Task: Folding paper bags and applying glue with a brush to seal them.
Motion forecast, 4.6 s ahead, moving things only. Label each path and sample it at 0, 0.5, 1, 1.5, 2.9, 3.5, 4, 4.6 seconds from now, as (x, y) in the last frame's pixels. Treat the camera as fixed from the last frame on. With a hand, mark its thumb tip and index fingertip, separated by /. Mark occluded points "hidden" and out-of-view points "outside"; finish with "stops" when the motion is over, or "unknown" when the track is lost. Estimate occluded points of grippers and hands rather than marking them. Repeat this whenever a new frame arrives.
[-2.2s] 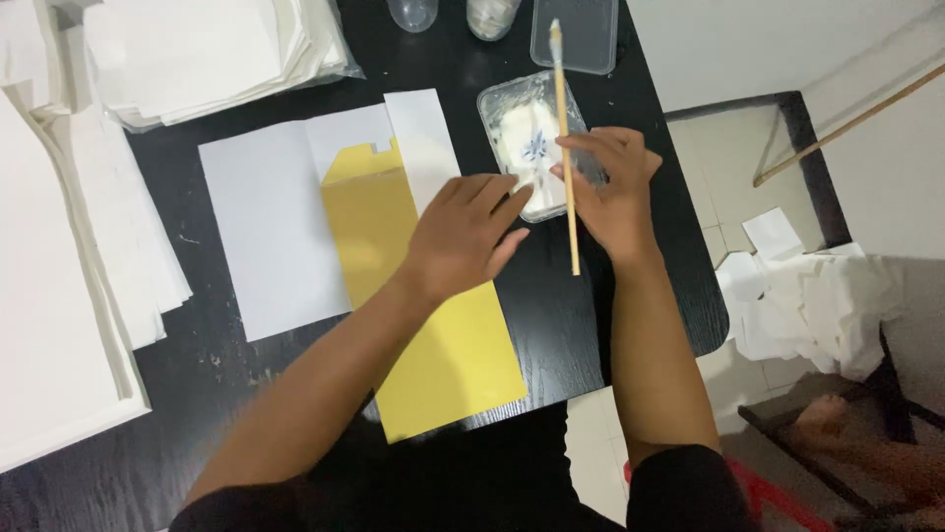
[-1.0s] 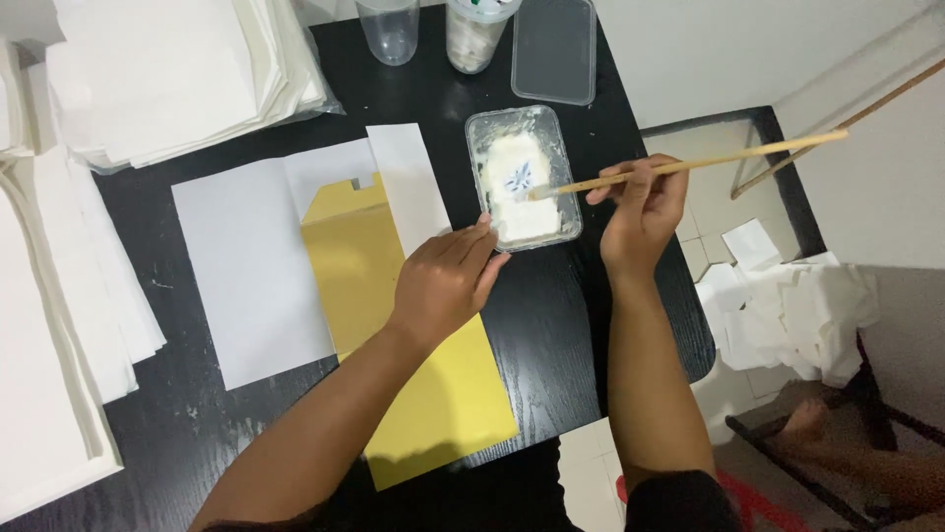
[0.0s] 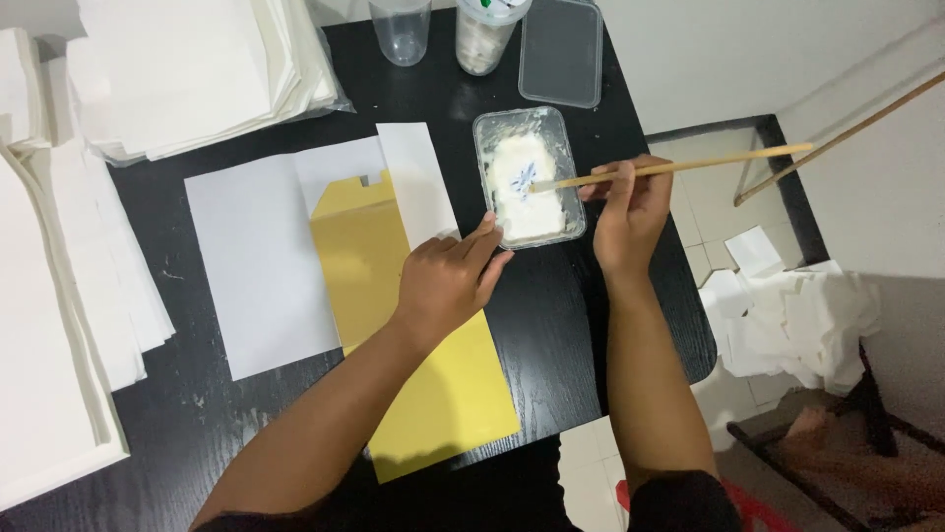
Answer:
long wooden glue brush: (667, 167) (684, 171) (671, 178) (416, 202) (326, 268) (324, 270) (316, 276) (326, 255)
left hand: (503, 256)/(497, 234) (502, 257)/(497, 233) (456, 285)/(463, 233) (253, 277)/(239, 246) (231, 263)/(234, 232) (228, 264)/(232, 231) (230, 263)/(234, 231) (225, 256)/(230, 223)
right hand: (630, 164)/(624, 165) (677, 160)/(668, 165) (687, 163)/(659, 173) (378, 209)/(412, 194) (279, 300)/(287, 280) (281, 302)/(287, 281) (281, 312)/(285, 287) (282, 279)/(289, 259)

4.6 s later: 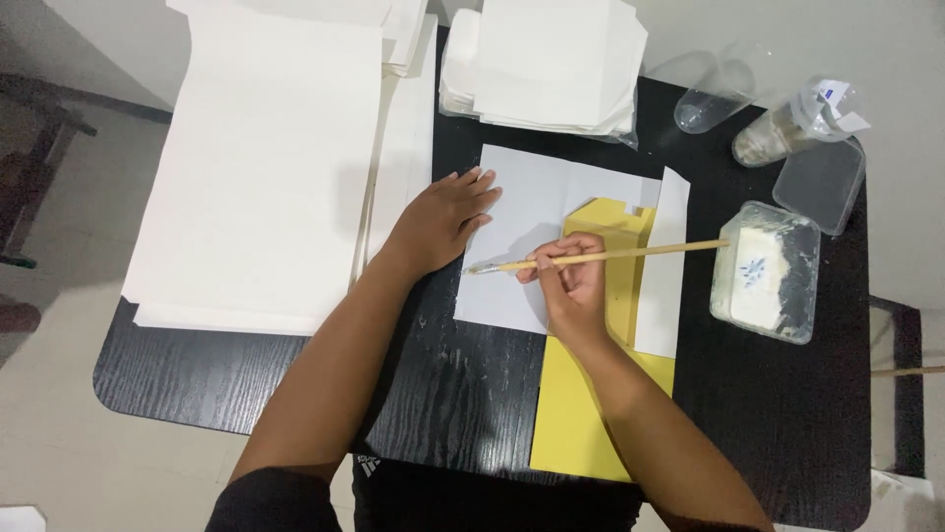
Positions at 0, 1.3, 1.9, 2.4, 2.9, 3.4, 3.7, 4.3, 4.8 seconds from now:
long wooden glue brush: (596, 257) (607, 258) (576, 269) (672, 249) (625, 189) (553, 180) (569, 175) (568, 179) (579, 174)
left hand: (493, 217)/(503, 193) (494, 217)/(501, 194) (492, 216)/(500, 194) (492, 228)/(504, 221) (579, 375)/(569, 299) (578, 374)/(572, 295) (577, 373)/(571, 297) (578, 370)/(572, 303) (579, 373)/(574, 305)
right hand: (543, 258)/(563, 245) (551, 259)/(569, 247) (527, 285)/(543, 267) (626, 238)/(651, 228) (555, 216)/(575, 183) (507, 223)/(512, 197) (514, 213)/(523, 189) (512, 225)/(517, 190) (520, 214)/(529, 183)

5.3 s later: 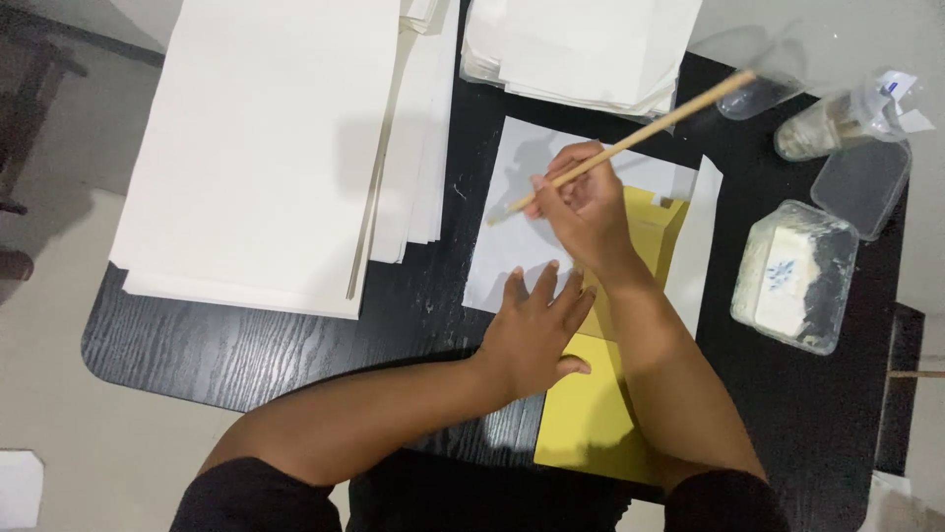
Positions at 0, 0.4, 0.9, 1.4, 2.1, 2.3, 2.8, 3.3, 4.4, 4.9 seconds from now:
long wooden glue brush: (614, 149) (627, 153) (623, 165) (621, 165) (615, 147) (629, 153) (614, 158) (614, 161) (620, 149) (633, 155)
right hand: (540, 180)/(552, 165) (548, 179)/(562, 161) (555, 195)/(569, 169) (554, 197)/(567, 169) (546, 176)/(558, 164) (556, 167)/(572, 153) (555, 181)/(565, 162) (556, 188)/(567, 164) (561, 164)/(576, 156) (572, 165)/(591, 156)

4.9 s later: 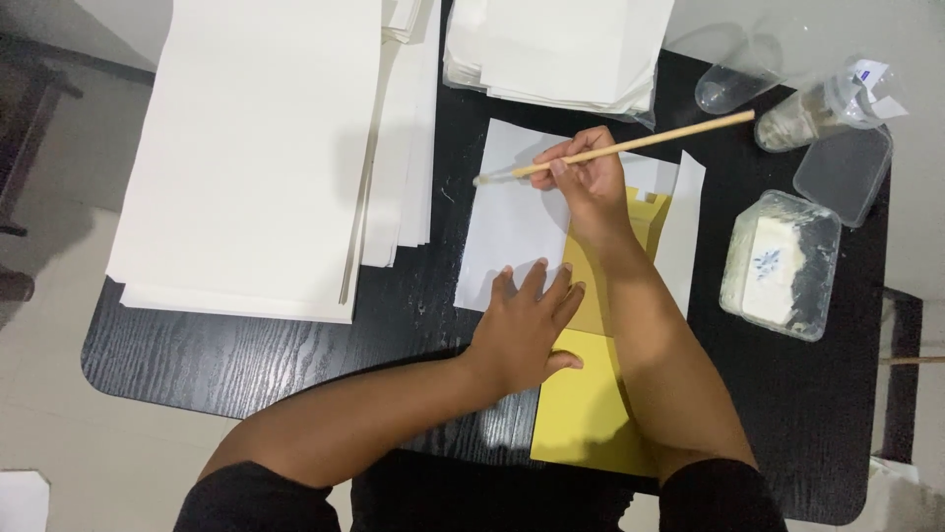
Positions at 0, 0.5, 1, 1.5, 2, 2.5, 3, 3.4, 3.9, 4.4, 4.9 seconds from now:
long wooden glue brush: (613, 149) (589, 150) (603, 142) (640, 166) outside outside outside outside outside (938, 311) (902, 292)
left hand: (584, 363)/(580, 290) (582, 362)/(580, 290) (583, 363)/(579, 290) (581, 363)/(580, 288) (586, 365)/(583, 290) (676, 365)/(703, 306) (729, 388)/(743, 323) (726, 386)/(743, 325) (721, 385)/(734, 323) (702, 363)/(703, 292) (607, 325)/(595, 263)
right hand: (554, 161)/(572, 151) (533, 186)/(549, 170) (536, 164)/(550, 160) (537, 178)/(556, 154) (906, 251)/(905, 252) (919, 285)/(921, 284) (882, 270)/(887, 268) (866, 264)/(873, 268) (891, 265)/(890, 270) (919, 292)/(926, 288) (843, 276)/(860, 266)

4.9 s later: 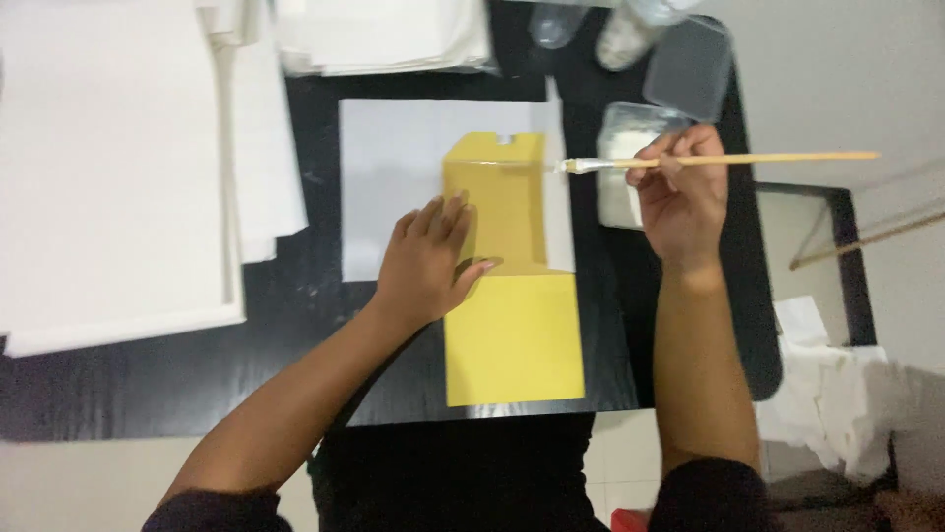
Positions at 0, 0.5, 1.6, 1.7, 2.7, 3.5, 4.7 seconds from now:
long wooden glue brush: (715, 160) (485, 55) (451, 69) (445, 72) (451, 76) (421, 75) (449, 72)
left hand: (494, 265)/(469, 210) (470, 255)/(442, 198) (452, 242)/(439, 195) stops
right hand: (666, 159)/(679, 147) (415, 89)/(419, 78) (396, 102)/(398, 91) (395, 109)/(400, 98) (394, 108)/(393, 79) (381, 131)/(371, 107) (397, 125)/(389, 101)

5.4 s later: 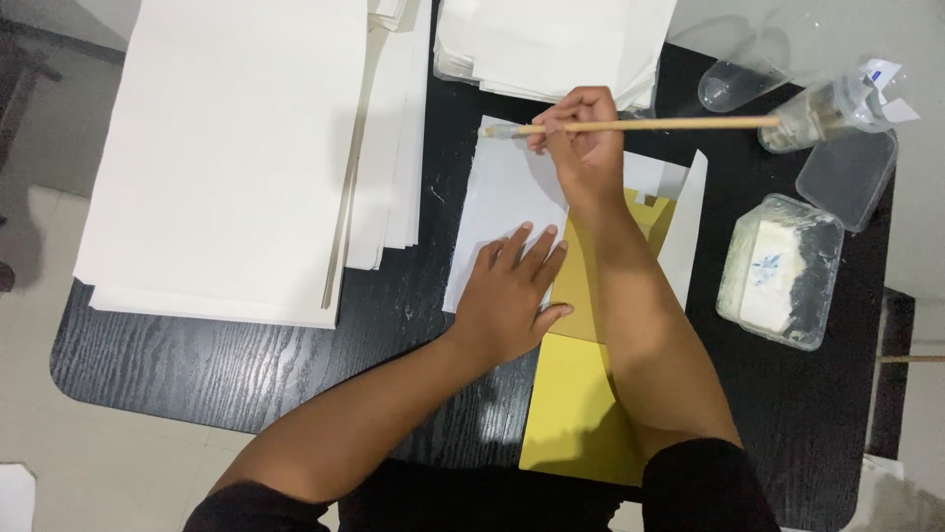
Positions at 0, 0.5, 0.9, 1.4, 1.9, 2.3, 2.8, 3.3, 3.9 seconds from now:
long wooden glue brush: (628, 126) (621, 99) (634, 120) (626, 127) (612, 106) (627, 113) (626, 127) (621, 147) (620, 153)
right hand: (544, 117)/(557, 111) (548, 107)/(554, 118) (553, 115)/(566, 118) (549, 114)/(558, 121) (538, 121)/(555, 138) (548, 113)/(557, 120) (543, 114)/(556, 117) (540, 127)/(549, 136) (550, 130)/(559, 131)

